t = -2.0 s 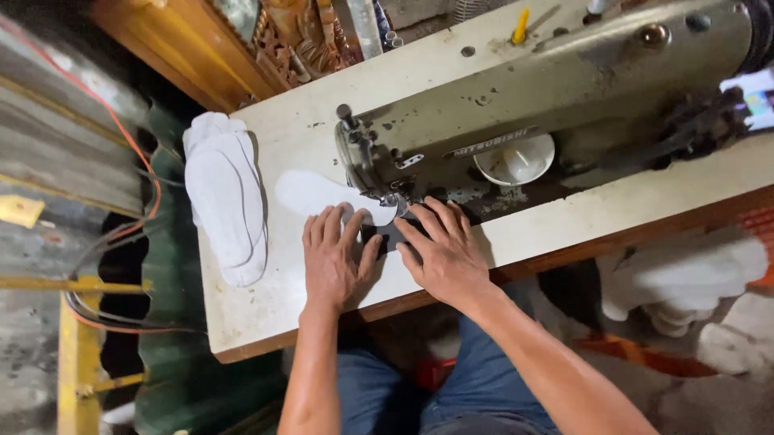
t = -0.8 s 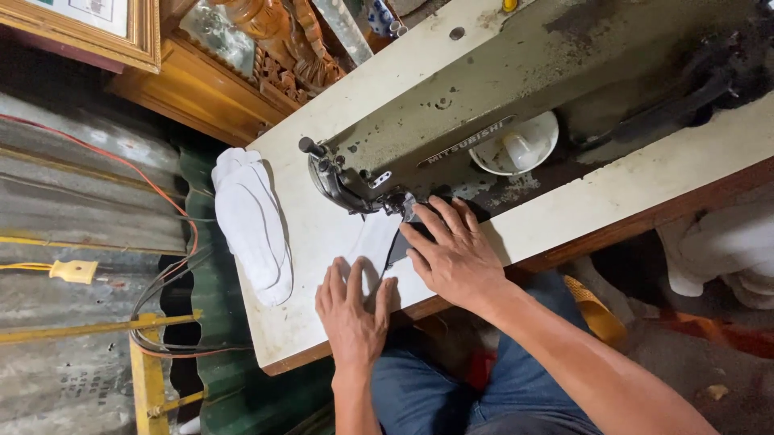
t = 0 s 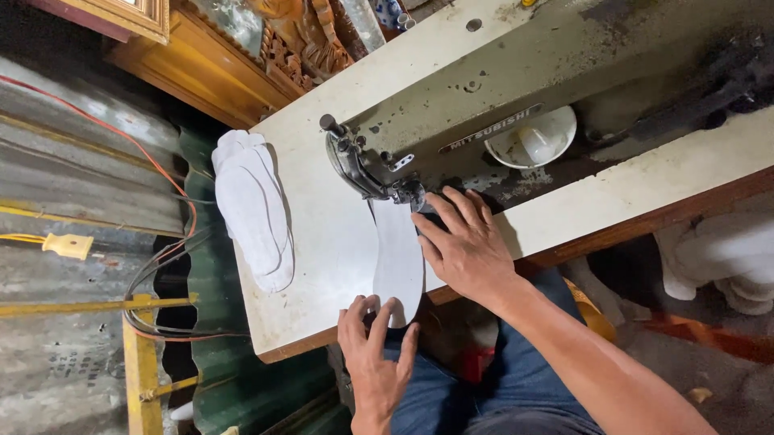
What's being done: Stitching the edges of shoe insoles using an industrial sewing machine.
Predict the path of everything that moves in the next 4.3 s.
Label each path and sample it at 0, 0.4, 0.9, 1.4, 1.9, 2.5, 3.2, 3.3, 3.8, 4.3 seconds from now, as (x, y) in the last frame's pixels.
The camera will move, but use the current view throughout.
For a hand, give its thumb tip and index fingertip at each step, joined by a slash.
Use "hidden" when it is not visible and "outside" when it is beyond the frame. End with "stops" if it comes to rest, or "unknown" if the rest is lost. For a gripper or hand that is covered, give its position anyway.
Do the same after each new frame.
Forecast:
white fabric insole: (398, 256) (403, 253) (406, 246) (403, 241) (394, 235) (386, 229) (386, 222) stops
left hand: (413, 325)/(393, 304) (413, 324)/(402, 303) (423, 318)/(409, 292) (421, 310)/(407, 280) (412, 304)/(394, 271) (402, 297)/(383, 259) (395, 277)/(382, 241) (393, 272)/(381, 235) (397, 259)/(382, 227) (396, 258)/(381, 228)

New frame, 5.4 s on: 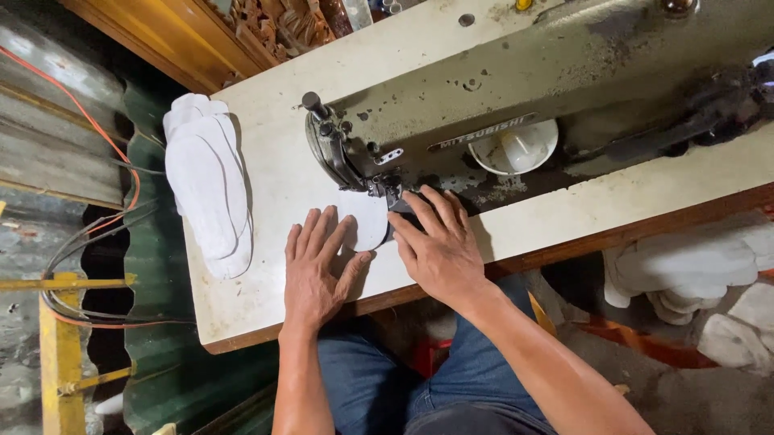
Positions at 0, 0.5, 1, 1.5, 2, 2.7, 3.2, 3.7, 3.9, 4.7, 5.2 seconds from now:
white fabric insole: (362, 208) (360, 206) (359, 203) (360, 202) (352, 199) (328, 177) (320, 176) (317, 180) (316, 181) (314, 194) (321, 200)
left hand: (372, 256)/(350, 218) (372, 256)/(349, 219) (374, 256)/(353, 220) (340, 222)/(342, 196) (337, 197)/(331, 173) (338, 199)/(325, 175) (337, 200)/(324, 176) (337, 201)/(324, 176) (337, 199)/(322, 177) (335, 198)/(312, 191) (335, 197)/(310, 183)
right hand: (399, 234)/(391, 219) (399, 235)/(391, 219) (399, 234)/(391, 218) (397, 234)/(392, 215) (394, 235)/(389, 216) (380, 244)/(386, 215) stops

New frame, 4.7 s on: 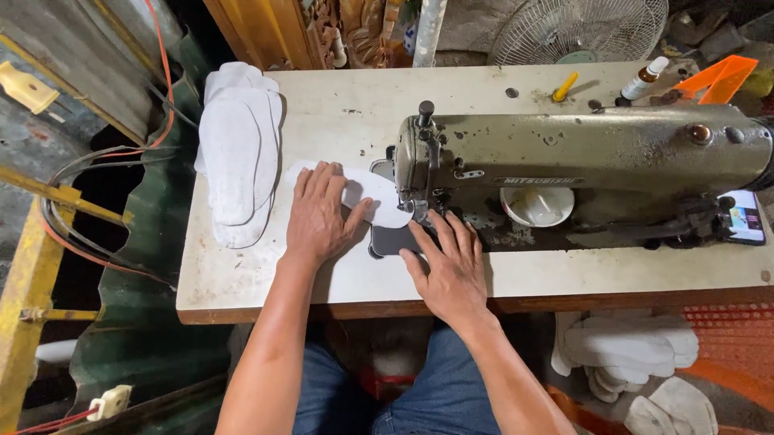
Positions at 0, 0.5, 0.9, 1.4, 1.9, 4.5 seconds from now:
white fabric insole: (354, 191) (361, 198) (371, 206) (386, 229) (412, 259) hidden
left hand: (372, 201)/(347, 188) (370, 200)/(346, 181) (355, 212)/(332, 195) (356, 265)/(332, 242) (404, 337)/(378, 303) unknown
right hand: (404, 254)/(414, 227) (406, 254)/(414, 227) (411, 253)/(419, 228) (421, 252)/(425, 224) (432, 246)/(435, 226) (601, 348)/(599, 332)

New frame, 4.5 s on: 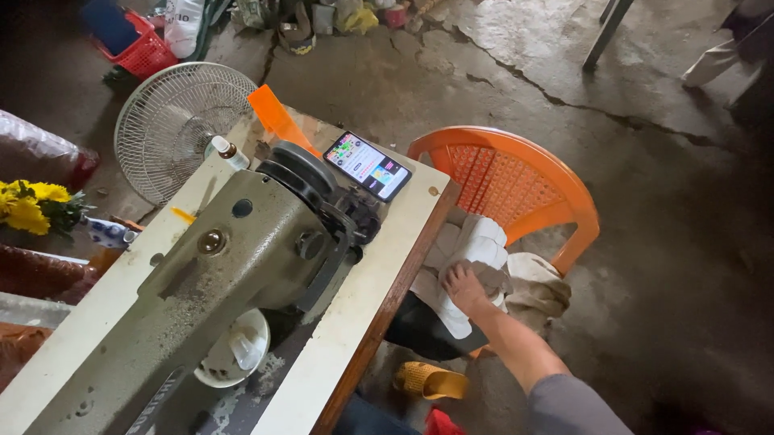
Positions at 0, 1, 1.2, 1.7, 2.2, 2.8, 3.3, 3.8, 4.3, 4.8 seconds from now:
white fabric insole: (457, 296) outside outside outside outside outside stops
right hand: (457, 293)/(448, 281) (399, 418)/(405, 401) outside outside outside (253, 158)/(268, 138) (293, 136)/(285, 135) (304, 141)/(294, 134) (297, 129)/(291, 129) (315, 135)/(299, 130)

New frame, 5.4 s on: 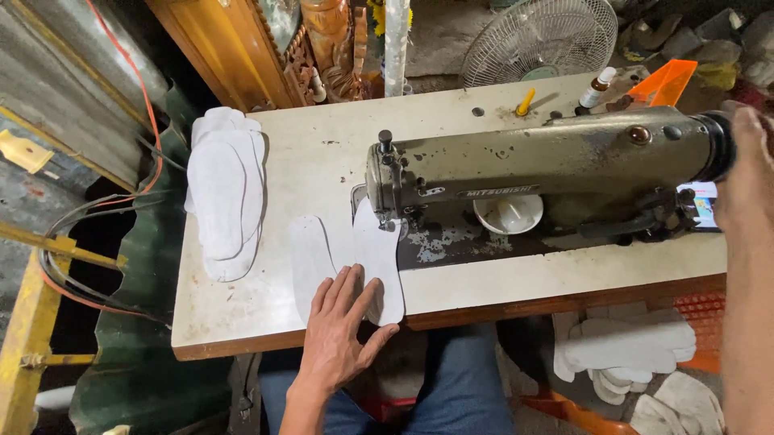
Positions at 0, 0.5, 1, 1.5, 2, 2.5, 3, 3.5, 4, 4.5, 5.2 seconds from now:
white fabric insole: (377, 259) (376, 256) (375, 250) (380, 246) (379, 238) (377, 233) (384, 231) (391, 234) (393, 234) (393, 233) (383, 228)
white fabric insole: (313, 266) (313, 266) (313, 266) (314, 252) (313, 242) (311, 238) (310, 233) (315, 222) (316, 212) (317, 203) (305, 189)
left hand: (396, 326)/(376, 279) (395, 321)/(375, 274) (394, 315)/(374, 269) (399, 307)/(377, 260) (397, 297)/(377, 252) (399, 286)/(376, 246) (398, 279)/(369, 237) (397, 272)/(368, 228) (397, 265)/(366, 225) (395, 259)/(368, 228) (364, 233)/(359, 209)

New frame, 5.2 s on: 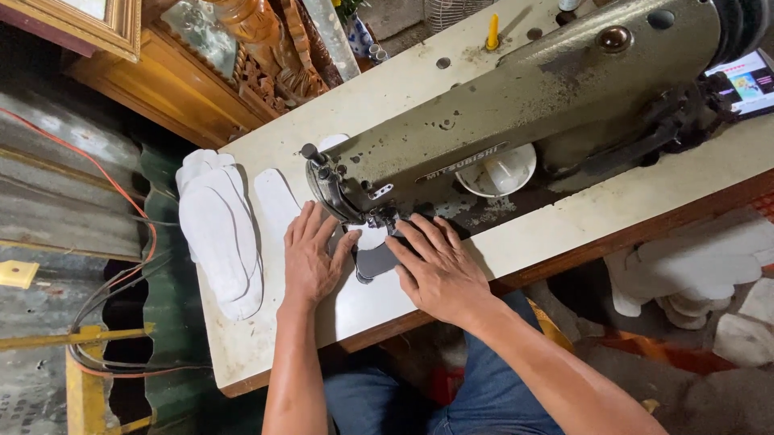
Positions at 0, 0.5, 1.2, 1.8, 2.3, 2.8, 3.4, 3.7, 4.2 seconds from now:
white fabric insole: (360, 231) (351, 227) (319, 220) (352, 267) (364, 281) (365, 286) (390, 283) (385, 277) (378, 270)
white fabric insole: (281, 211) (274, 222) (270, 234) (294, 277) (310, 282) (322, 315) (342, 343) (344, 332) (352, 354)
left hand: (353, 236)/(343, 212) (348, 234)/(335, 212) (346, 253)/(333, 236) (377, 309)/(360, 284) (344, 323)/(332, 289) (380, 376)/(329, 312) (334, 374)/(342, 329) (325, 381)/(342, 321) (365, 369)/(341, 332)
right hand: (401, 269)/(392, 245) (402, 270)/(393, 244) (404, 267)/(401, 246) (405, 267)/(399, 241) (395, 301)/(380, 262) (383, 348)/(362, 308) (429, 320)/(403, 301) (419, 319)/(393, 296) (407, 307)/(391, 292)

